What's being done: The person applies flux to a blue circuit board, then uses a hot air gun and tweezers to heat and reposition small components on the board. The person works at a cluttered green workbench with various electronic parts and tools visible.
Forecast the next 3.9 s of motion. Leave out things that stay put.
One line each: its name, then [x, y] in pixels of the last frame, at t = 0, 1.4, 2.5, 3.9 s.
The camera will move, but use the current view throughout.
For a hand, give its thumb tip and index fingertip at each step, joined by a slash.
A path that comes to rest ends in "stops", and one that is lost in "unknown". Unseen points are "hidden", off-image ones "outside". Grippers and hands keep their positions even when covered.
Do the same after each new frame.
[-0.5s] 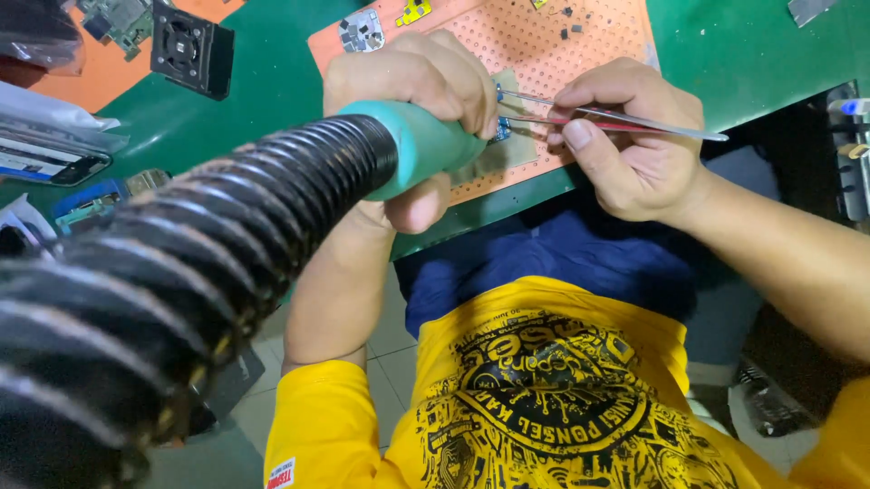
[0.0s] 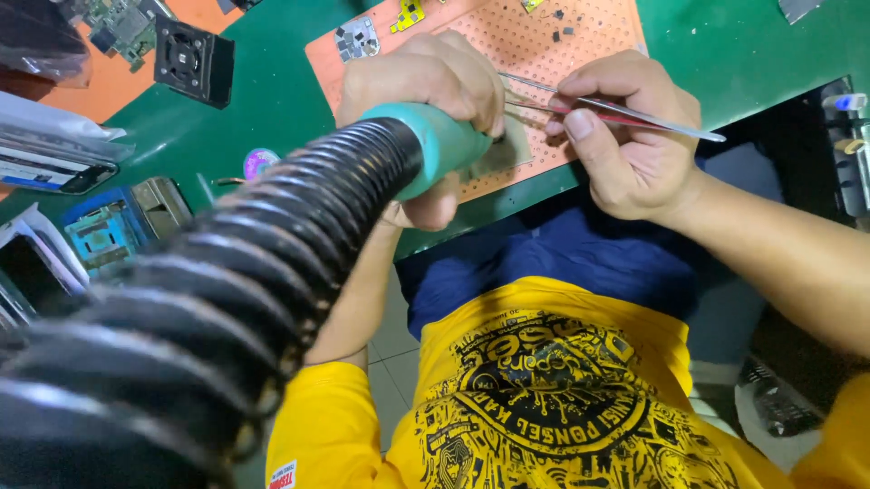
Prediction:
teal hot air gun with black ribbed hose: [438, 144] [426, 146] [388, 145] [423, 144]
left hand: [444, 218]/[463, 109] [439, 227]/[460, 120] [402, 211]/[421, 120] [430, 207]/[450, 118]

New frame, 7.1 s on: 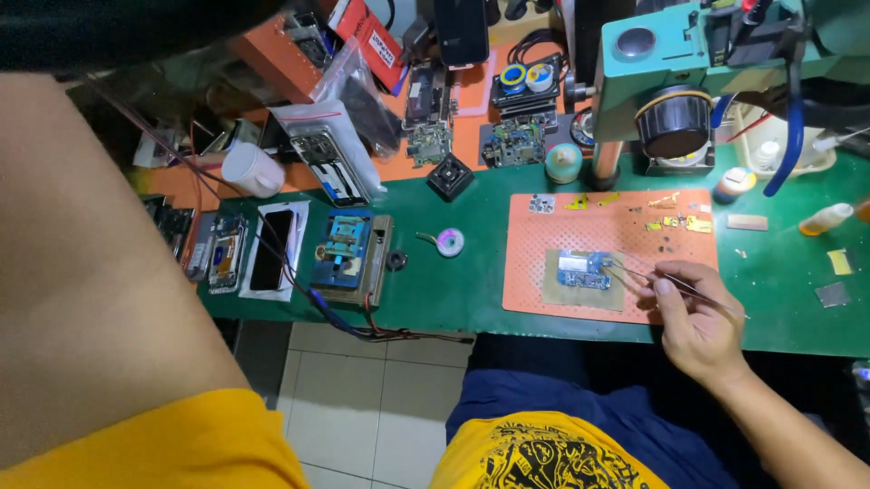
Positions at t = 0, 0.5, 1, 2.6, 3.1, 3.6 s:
red and silver metal tweezers: [678, 288] [675, 281] [696, 268] [786, 259] stops
right hand: [658, 282]/[656, 270] [666, 278]/[657, 265] [657, 292]/[669, 246] [724, 280]/[745, 253] [615, 288]/[623, 285] [621, 292]/[624, 286]

